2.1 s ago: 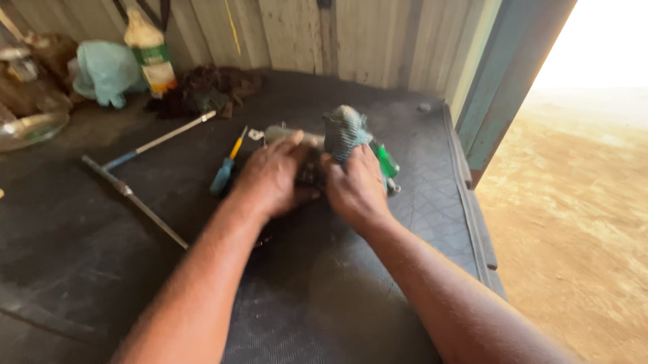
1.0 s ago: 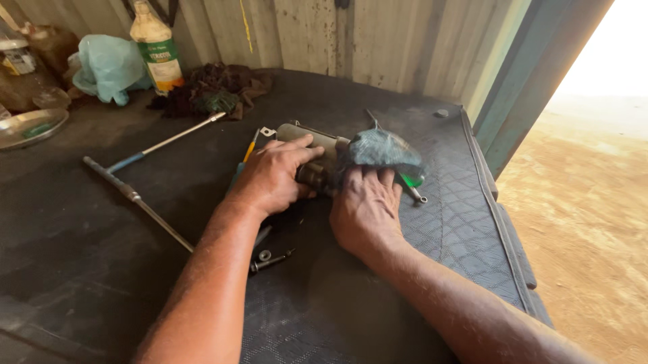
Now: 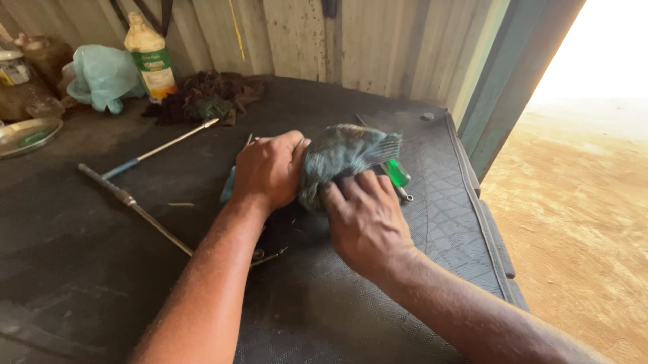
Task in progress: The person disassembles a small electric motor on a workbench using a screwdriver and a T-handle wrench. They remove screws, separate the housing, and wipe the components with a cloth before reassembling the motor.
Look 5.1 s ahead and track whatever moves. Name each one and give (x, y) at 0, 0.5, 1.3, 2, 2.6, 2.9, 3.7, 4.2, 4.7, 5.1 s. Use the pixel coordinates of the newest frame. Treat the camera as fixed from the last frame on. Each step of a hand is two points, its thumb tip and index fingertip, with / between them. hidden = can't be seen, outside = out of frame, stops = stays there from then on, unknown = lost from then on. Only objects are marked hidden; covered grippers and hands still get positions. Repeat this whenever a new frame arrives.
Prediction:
blue-green striped cloth: (342, 157) (304, 212) (348, 252) (348, 252) (348, 252) (336, 268) (308, 297) (319, 306) (332, 311) (332, 311)
metal starter motor: (306, 162) (321, 171) (324, 178) (329, 176) (326, 176) (327, 175) (323, 175) (319, 173) (333, 177) (331, 175)
long green-handled screwdriver: (388, 162) (388, 162) (388, 162) (422, 160) (444, 243) (420, 313) (375, 333) (393, 338) (431, 254) (430, 247)
left hand: (309, 141)/(298, 154) (311, 137)/(298, 153) (310, 140)/(298, 155) (307, 136)/(297, 138) (302, 134)/(294, 140) (302, 134)/(294, 140) (306, 135)/(292, 141) (285, 133)/(284, 137) (294, 130)/(298, 134) (302, 142)/(302, 139)
right hand: (339, 214)/(332, 188) (353, 205)/(333, 180) (400, 166)/(415, 149) (458, 194)/(461, 192) (490, 280)/(489, 257) (455, 340)/(441, 316) (412, 355)/(393, 326) outside/(418, 342) (486, 307)/(484, 279) (478, 281)/(481, 264)

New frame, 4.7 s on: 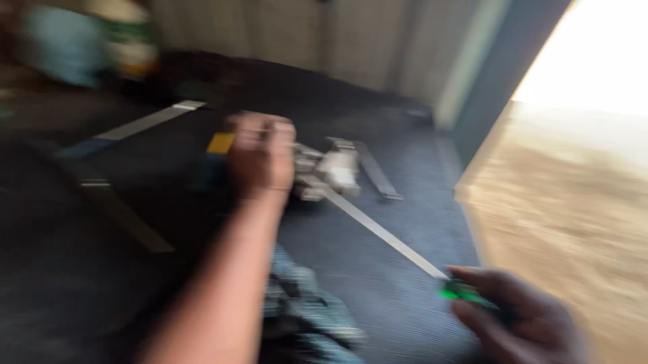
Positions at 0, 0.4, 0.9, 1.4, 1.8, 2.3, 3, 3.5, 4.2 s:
long green-handled screwdriver: (410, 255) (413, 247) (411, 253) (412, 251) (413, 250) (427, 229) (429, 237) (424, 237) (424, 240)
left hand: (277, 118)/(281, 123) (285, 132)/(285, 128) stops
right hand: (461, 309)/(461, 280) (454, 282)/(458, 265) (450, 287)/(454, 265) (449, 283)/(453, 265) (447, 284)/(451, 260) (466, 264)/(467, 232) (499, 249)/(485, 245) (495, 254)/(484, 257) (488, 261)/(486, 258)

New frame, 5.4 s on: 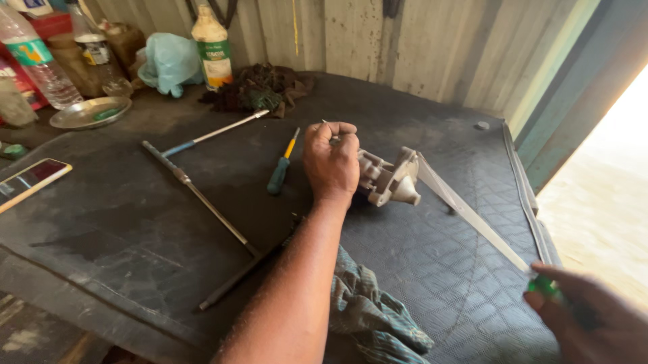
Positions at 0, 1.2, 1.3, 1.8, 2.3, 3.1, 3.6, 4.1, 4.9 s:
long green-handled screwdriver: (498, 245) (476, 244) (476, 244) (479, 243) (489, 251) (498, 234) (496, 233) (513, 236) (509, 237)
right hand: (518, 284)/(532, 259) (503, 288)/(518, 267) (502, 288)/(517, 268) (517, 274)/(514, 266) (527, 260)/(507, 276) (597, 265)/(572, 271) (592, 270)/(581, 262) (589, 275)/(600, 259) (593, 272)/(593, 257)

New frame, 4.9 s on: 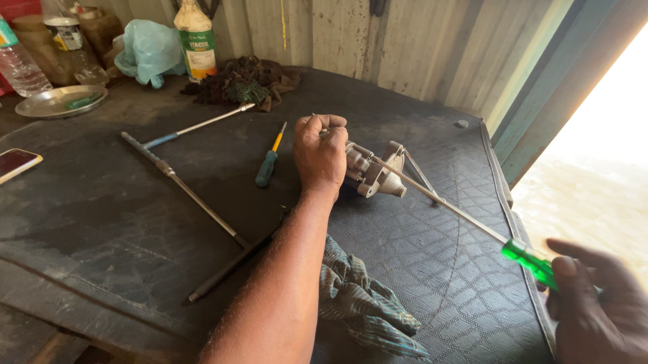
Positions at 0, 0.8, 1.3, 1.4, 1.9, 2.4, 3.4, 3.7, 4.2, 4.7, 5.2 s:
metal starter motor: (366, 169) (367, 169) (360, 169) (359, 169) (362, 171) (369, 171) (380, 171) (378, 170) (378, 170) (379, 169) (372, 172)
long green-handled screwdriver: (486, 230) (487, 227) (490, 234) (483, 232) (462, 243) (472, 230) (451, 189) (434, 186) (434, 195) (444, 275) (426, 281)
cylindrical metal solenoid housing: hidden hidden (329, 150) (328, 149) (327, 146) (339, 141) hidden hidden hidden hidden hidden
left hand: (340, 131)/(342, 125) (340, 132)/(342, 126) (301, 127)/(306, 112) (304, 128)/(307, 115) (343, 126)/(326, 117) (353, 133)/(352, 128) stops
right hand: (560, 261)/(560, 247) (563, 258)/(572, 239) (538, 265)/(573, 246) (542, 269)/(572, 248) (535, 248)/(517, 248) (528, 245)/(517, 248) (452, 197)/(467, 198) (449, 197)/(472, 201) (435, 207)/(456, 202) (411, 267)/(430, 261) (380, 160)/(388, 155)

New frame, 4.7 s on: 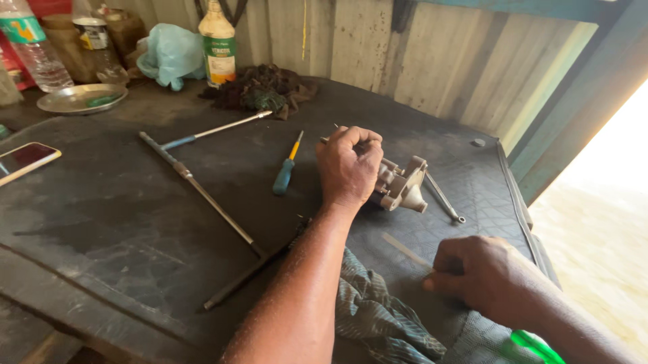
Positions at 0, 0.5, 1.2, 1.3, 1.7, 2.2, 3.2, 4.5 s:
metal starter motor: (394, 183) (387, 186) (390, 185) (390, 185) (388, 183) (384, 179) (379, 180) (374, 179)
long green-handled screwdriver: (471, 296) (457, 306) stops
small metal screw: hidden hidden hidden (421, 178) hidden hidden (409, 233) hidden
left hand: (377, 143)/(377, 142) (374, 142)/(374, 141) (374, 143)/(373, 143) (373, 143)/(374, 142) (372, 144)/(372, 143) (374, 142)/(374, 142) (308, 145)/(299, 130) (312, 107)/(319, 112)
right hand: (425, 285)/(444, 280) (397, 174)/(406, 169) (421, 176)/(429, 182) (434, 191)/(444, 197) (411, 183)/(404, 180) (385, 199)/(396, 195) (417, 229)/(424, 225) (382, 208)/(430, 161)

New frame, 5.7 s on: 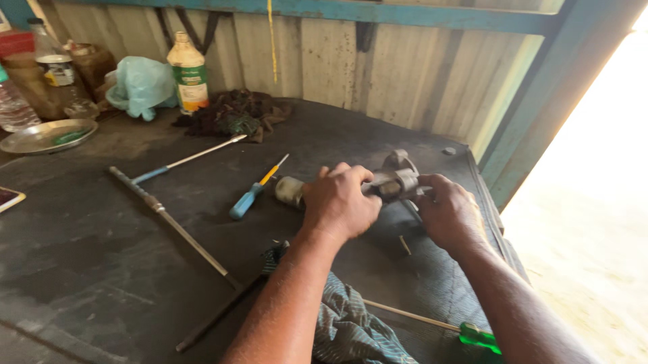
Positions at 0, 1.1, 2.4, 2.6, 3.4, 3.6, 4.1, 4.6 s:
small metal solenoid plunger: hidden (333, 144) (370, 187) (374, 189) (378, 217) hidden hidden hidden
left hand: (375, 195)/(370, 178) (341, 148)/(336, 147) (373, 202)/(368, 182) (376, 205)/(370, 183) (370, 227)/(374, 216) (380, 229)/(376, 206) (389, 198)/(371, 154) (398, 207)/(375, 161)
right hand: (416, 196)/(420, 180) (415, 200)/(417, 183) (391, 198)/(394, 181) (393, 197)/(397, 182) (434, 176)/(438, 170) (429, 183)/(431, 174) (423, 199)/(419, 179) (423, 200)/(413, 179)

